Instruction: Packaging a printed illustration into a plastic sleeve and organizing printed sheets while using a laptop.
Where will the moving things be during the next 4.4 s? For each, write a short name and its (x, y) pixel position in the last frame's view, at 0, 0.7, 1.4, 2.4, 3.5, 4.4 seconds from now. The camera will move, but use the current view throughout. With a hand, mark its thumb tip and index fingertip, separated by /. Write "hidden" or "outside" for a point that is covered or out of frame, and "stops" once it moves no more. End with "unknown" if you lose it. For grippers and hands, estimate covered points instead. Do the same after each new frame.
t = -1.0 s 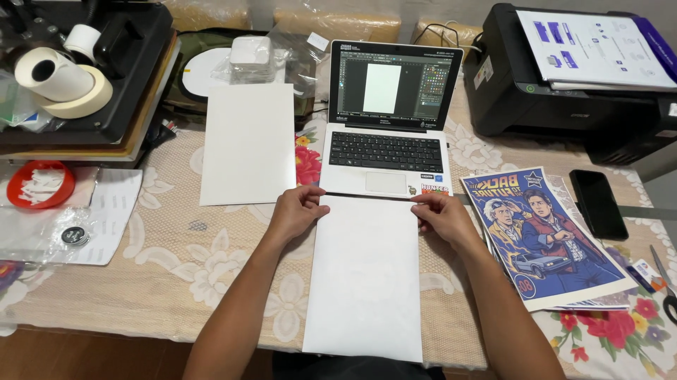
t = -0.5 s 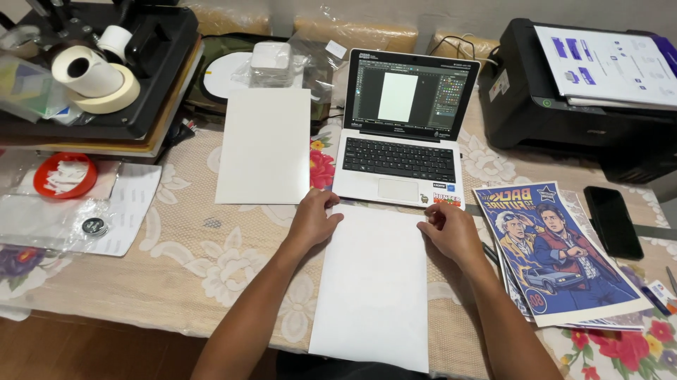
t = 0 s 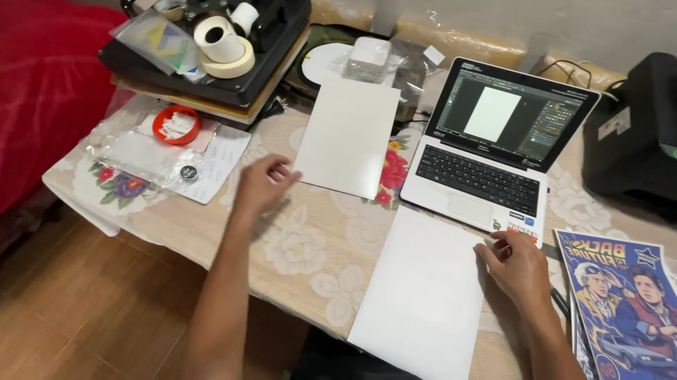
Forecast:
red bowl with white pieces: (176, 125) (184, 125) (262, 161) stops
glossy off-white rectangular board: (348, 135) (348, 135) (348, 135) (345, 95) (353, 96) (366, 94)
left hand: (301, 181)/(290, 166) (193, 139)/(189, 138) (281, 179)/(272, 161) (306, 92)/(300, 93) (352, 107)/(326, 113) (310, 159)/(295, 148)

